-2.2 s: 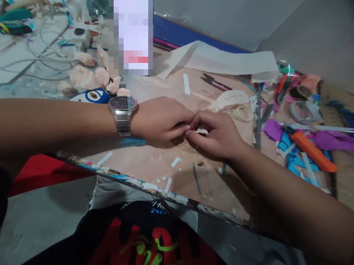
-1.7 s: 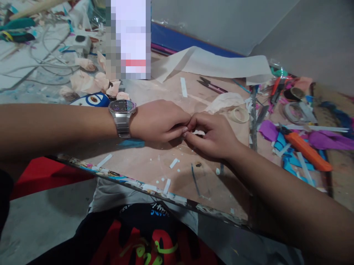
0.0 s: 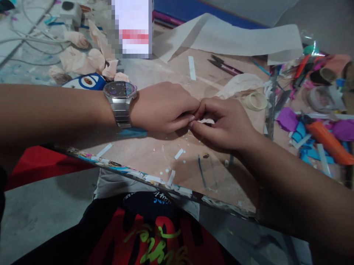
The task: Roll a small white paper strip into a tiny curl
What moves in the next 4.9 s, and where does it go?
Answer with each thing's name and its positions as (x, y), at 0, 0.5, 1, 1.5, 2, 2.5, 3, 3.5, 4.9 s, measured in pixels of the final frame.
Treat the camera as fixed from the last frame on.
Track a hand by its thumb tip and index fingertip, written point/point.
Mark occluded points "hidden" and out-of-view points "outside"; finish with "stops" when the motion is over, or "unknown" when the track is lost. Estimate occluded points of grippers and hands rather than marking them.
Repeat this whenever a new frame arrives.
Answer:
left hand: (189, 117)/(182, 122) (189, 117)/(185, 121) (190, 118)/(186, 119) (190, 116)/(179, 121) (191, 117)/(176, 119) (190, 117)/(175, 113) stops

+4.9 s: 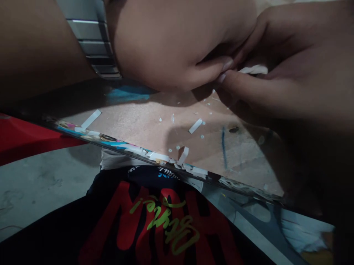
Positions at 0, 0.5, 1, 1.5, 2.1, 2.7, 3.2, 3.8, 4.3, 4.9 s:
small white paper strip: hidden hidden (253, 71) (255, 68) (287, 48) (300, 37) (301, 35) (304, 31) (298, 34) (292, 37)

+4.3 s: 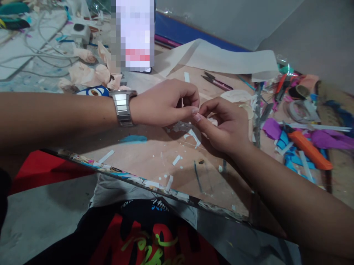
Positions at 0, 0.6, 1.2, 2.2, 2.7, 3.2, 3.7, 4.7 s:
left hand: (195, 110)/(191, 115) (197, 111)/(192, 116) (192, 115)/(193, 115) (194, 114)/(193, 115) (193, 116)/(193, 116) (198, 111)/(197, 110) (198, 110)/(197, 110) (202, 107)/(199, 109)
right hand: (188, 119)/(197, 117) (192, 115)/(196, 116) (191, 117)/(196, 116) (188, 117)/(193, 117) (189, 117)/(195, 118) (190, 115)/(196, 114) (192, 112)/(196, 113) (194, 112)/(200, 111)

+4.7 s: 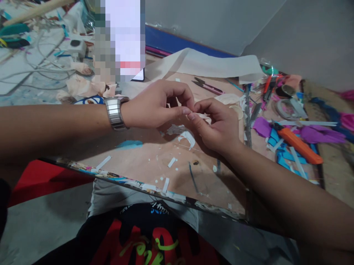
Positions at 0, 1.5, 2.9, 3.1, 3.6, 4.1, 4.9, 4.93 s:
small white paper strip: (204, 118) (196, 125) (193, 131) stops
left hand: (191, 111)/(189, 112) (187, 123)/(183, 121) (180, 132)/(178, 131) (178, 132)/(177, 130) (174, 133)/(178, 129) (174, 131)/(180, 130) (174, 131)/(176, 128) (174, 131)/(176, 128)
right hand: (185, 115)/(190, 114) (178, 124)/(186, 123) (180, 133)/(181, 130) (180, 133)/(182, 131) (184, 133)/(180, 131) stops

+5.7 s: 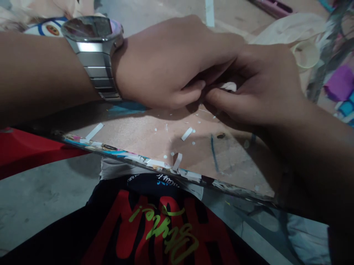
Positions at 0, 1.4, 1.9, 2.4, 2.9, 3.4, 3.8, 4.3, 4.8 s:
small white paper strip: (229, 87) (229, 86) (229, 86) (230, 86) (229, 87) (234, 81) (244, 68) (253, 59) (254, 56)
left hand: (200, 85)/(197, 81) (200, 84)/(198, 80) (202, 82)/(199, 78) (199, 83)/(199, 77) (207, 80)/(190, 84) (201, 75)/(200, 69) (257, 21)/(252, 18) (232, 38)/(241, 26) unknown
right hand: (211, 94)/(202, 87) (212, 91)/(203, 87) (215, 91)/(204, 86) (212, 94)/(203, 86) (208, 96)/(198, 83) (208, 88)/(210, 80) (213, 70)/(226, 67) (220, 61)/(224, 55) (220, 60)/(224, 51)

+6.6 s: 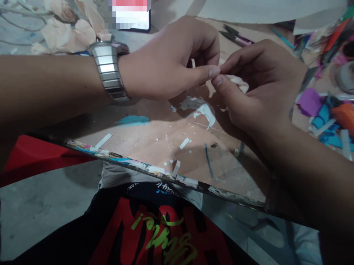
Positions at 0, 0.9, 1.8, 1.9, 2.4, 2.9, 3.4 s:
small white paper strip: (237, 82) (239, 81) (246, 78) (246, 77) (245, 74) (245, 74) (243, 78)
right hand: (209, 82)/(217, 72) (212, 75)/(216, 73) (222, 74)/(222, 68) (222, 74)/(222, 66) (217, 73)/(222, 69) (216, 71)/(222, 71) (219, 75)/(221, 70)

